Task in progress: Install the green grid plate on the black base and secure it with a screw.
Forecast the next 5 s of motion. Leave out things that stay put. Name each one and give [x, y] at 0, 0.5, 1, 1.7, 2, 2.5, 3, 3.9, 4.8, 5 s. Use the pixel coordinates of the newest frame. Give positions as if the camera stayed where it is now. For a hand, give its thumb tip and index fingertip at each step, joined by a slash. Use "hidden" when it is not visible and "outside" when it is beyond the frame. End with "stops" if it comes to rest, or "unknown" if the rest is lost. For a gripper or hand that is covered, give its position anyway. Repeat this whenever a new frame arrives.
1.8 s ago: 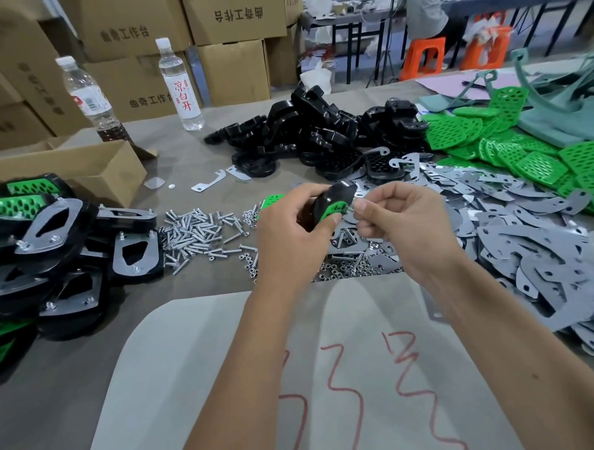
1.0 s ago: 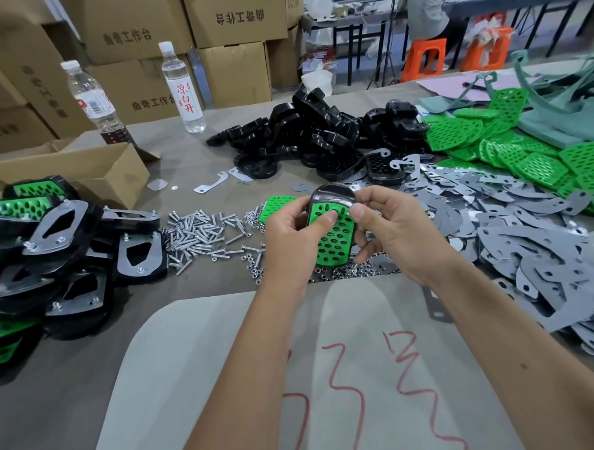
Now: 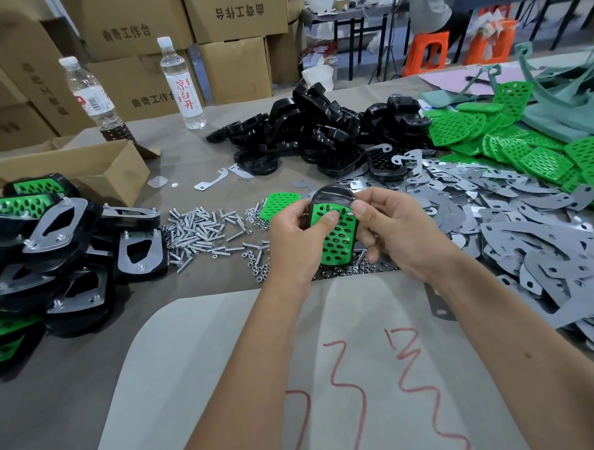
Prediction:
black base with green grid plate: [332, 226] [333, 208] [336, 199] [344, 204] [385, 189] [380, 205] [369, 211] [359, 217] [344, 206] [296, 200]
small silver screw: hidden hidden hidden hidden hidden hidden [328, 209] [340, 211] hidden hidden
left hand: [332, 215]/[333, 208] [339, 210]/[325, 209] [339, 214]/[326, 213] [335, 194]/[337, 185] [307, 198]/[308, 214] [330, 238]/[323, 239] [322, 212]/[323, 213] [334, 211]/[334, 216] [323, 193]/[322, 195] [281, 192]/[277, 203]
right hand: [349, 199]/[351, 209] [355, 194]/[361, 218] [359, 194]/[369, 224] [365, 178]/[342, 188] [405, 161]/[381, 175] [388, 176]/[374, 198] [378, 178]/[381, 204] [362, 186]/[372, 209] [375, 172]/[359, 200] [330, 232]/[346, 234]

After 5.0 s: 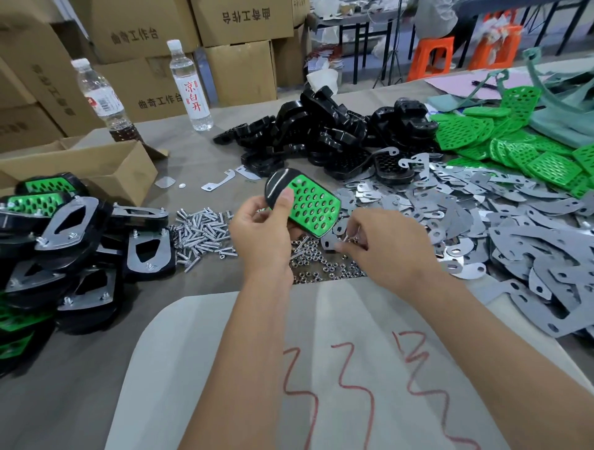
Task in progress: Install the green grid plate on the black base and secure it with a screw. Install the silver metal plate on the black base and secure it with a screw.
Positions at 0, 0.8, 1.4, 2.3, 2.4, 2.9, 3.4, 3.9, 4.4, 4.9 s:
black base with green grid plate: [304, 201] [317, 200] [324, 192] [329, 196] [327, 195] [329, 198] [322, 195] [350, 197] [415, 223] [335, 223]
curved silver metal plate: hidden hidden hidden hidden hidden hidden hidden hidden [539, 247] [419, 179]
small silver screw: [341, 241] [343, 220] hidden hidden hidden hidden hidden hidden hidden hidden
left hand: [289, 193]/[285, 204] [316, 199]/[316, 197] [318, 194]/[317, 192] [324, 198]/[321, 195] [322, 197]/[320, 194] [304, 197]/[315, 196] [299, 195]/[312, 195] [321, 185]/[343, 194] [422, 222]/[436, 210] [345, 223]/[339, 204]
right hand: [337, 234]/[353, 236] [348, 219]/[349, 223] [354, 199]/[334, 209] [350, 206]/[338, 211] [350, 206]/[338, 212] [353, 209]/[344, 211] [349, 207]/[341, 210] [375, 207]/[374, 201] [518, 236]/[517, 229] [418, 175]/[420, 182]

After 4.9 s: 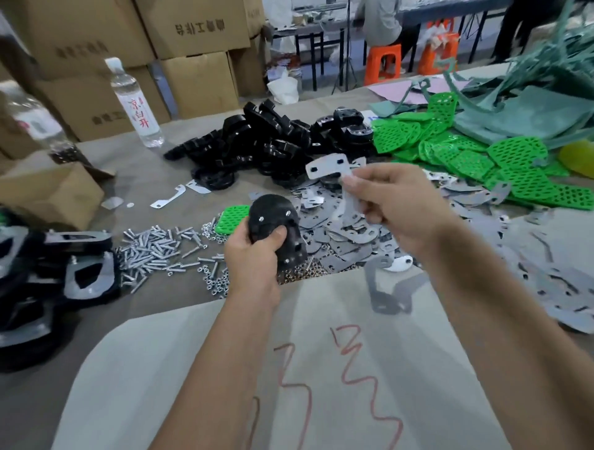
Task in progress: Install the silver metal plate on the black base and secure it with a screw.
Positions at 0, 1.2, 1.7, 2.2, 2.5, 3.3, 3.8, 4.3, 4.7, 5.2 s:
black base with green grid plate: [277, 231] [281, 228] [287, 228] [287, 233] [287, 233] [302, 229] [294, 230] [290, 225] [291, 229] [298, 235]
curved silver metal plate: [343, 186] [292, 225] [299, 227] [298, 231] [296, 230] [310, 227] [304, 231] [293, 243] [292, 238] [291, 232]
left hand: [286, 231]/[278, 213] [285, 256]/[289, 220] [288, 254]/[294, 225] [290, 252]/[293, 230] [291, 248]/[292, 230] [301, 219]/[293, 215] [294, 226]/[285, 216] [291, 232]/[293, 209] [297, 235]/[302, 208] [280, 220]/[282, 210]
right hand: [343, 182]/[344, 188] [297, 227]/[299, 234] [300, 223]/[306, 236] [301, 228]/[308, 241] [297, 224]/[310, 227] [311, 224]/[305, 218] [304, 227]/[296, 214] [297, 240]/[296, 218] [293, 243]/[301, 223] [294, 222]/[292, 219]

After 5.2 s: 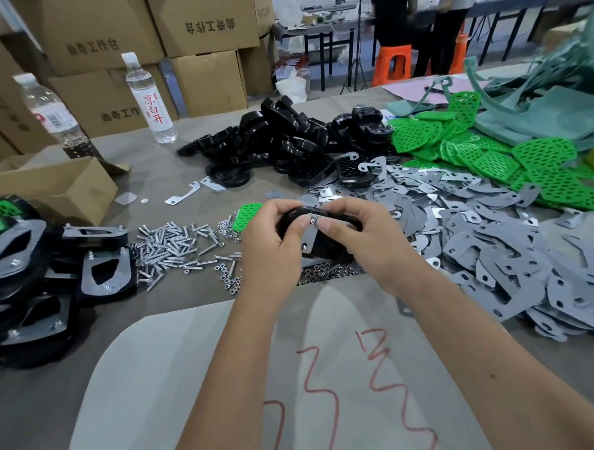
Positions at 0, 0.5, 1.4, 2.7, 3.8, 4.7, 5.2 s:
black base with green grid plate: [321, 234] [327, 216] [335, 223] [320, 232] [319, 236] [326, 239] [324, 234]
left hand: [304, 218]/[305, 208] [307, 219]/[306, 204] [316, 215]/[307, 205] [308, 218]/[309, 207] [307, 227]/[307, 215] [309, 228]/[314, 216] [310, 225]/[311, 213]
right hand: [318, 221]/[315, 217] [323, 225]/[326, 210] [325, 214]/[338, 205] [329, 221]/[319, 201] [328, 236]/[329, 216] [333, 239]/[338, 224] [336, 227]/[330, 215]

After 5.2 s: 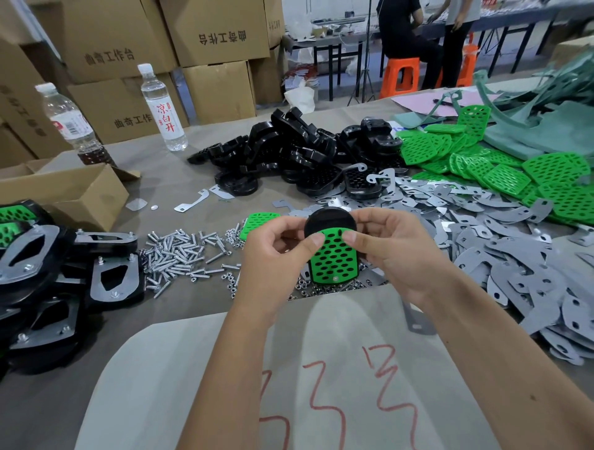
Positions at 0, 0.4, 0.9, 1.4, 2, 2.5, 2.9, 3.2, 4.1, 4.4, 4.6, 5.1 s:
black base with green grid plate: [332, 246] [329, 243] [331, 233] [310, 227] [310, 224] [346, 205] [494, 208] [529, 224] [403, 205] [357, 227] stops
curved silver metal plate: hidden hidden hidden hidden hidden hidden hidden [539, 220] [414, 202] [366, 221] [362, 222] [364, 227]
curved silver metal plate: hidden hidden hidden hidden hidden hidden hidden hidden [313, 227] [282, 211] [283, 206] [329, 228]
left hand: [319, 237]/[319, 224] [319, 238]/[316, 221] [316, 247]/[314, 212] [294, 224]/[288, 219] [290, 221]/[289, 224] [325, 200]/[320, 204] [489, 182]/[478, 191] [459, 241]/[448, 231] [303, 209]/[317, 226] [278, 207]/[290, 214] [275, 200]/[288, 206] [323, 226]/[320, 219]
right hand: [344, 239]/[338, 227] [336, 235]/[333, 217] [336, 246]/[341, 218] [327, 246]/[331, 225] [325, 252]/[326, 239] [362, 228]/[381, 197] [450, 233]/[467, 199] [556, 194]/[495, 210] [415, 184]/[394, 193] [368, 203]/[347, 216] [362, 203]/[344, 219] [360, 206]/[341, 219]

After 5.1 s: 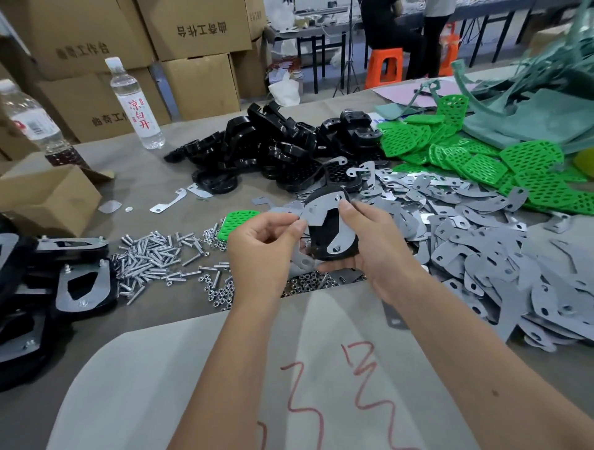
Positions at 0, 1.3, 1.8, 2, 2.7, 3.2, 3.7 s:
black base with green grid plate: [331, 224] [327, 233] [331, 230] [329, 227] [226, 229] [231, 232] [234, 240]
curved silver metal plate: [342, 223] [336, 230] [342, 227] [341, 224] [237, 224] [242, 227] [247, 235]
curved silver metal plate: [307, 225] [316, 236] [320, 234] [318, 230] [216, 234] [222, 237] [227, 244]
left hand: [300, 223]/[297, 217] [312, 228]/[304, 241] [321, 226]/[302, 235] [323, 222]/[317, 220] [222, 217]/[208, 227] [227, 220]/[212, 226] [235, 226]/[221, 234]
right hand: [337, 201]/[319, 216] [330, 208]/[322, 229] [340, 201]/[331, 229] [344, 195]/[323, 215] [282, 286]/[279, 278] [260, 280]/[275, 267] [269, 284]/[280, 279]

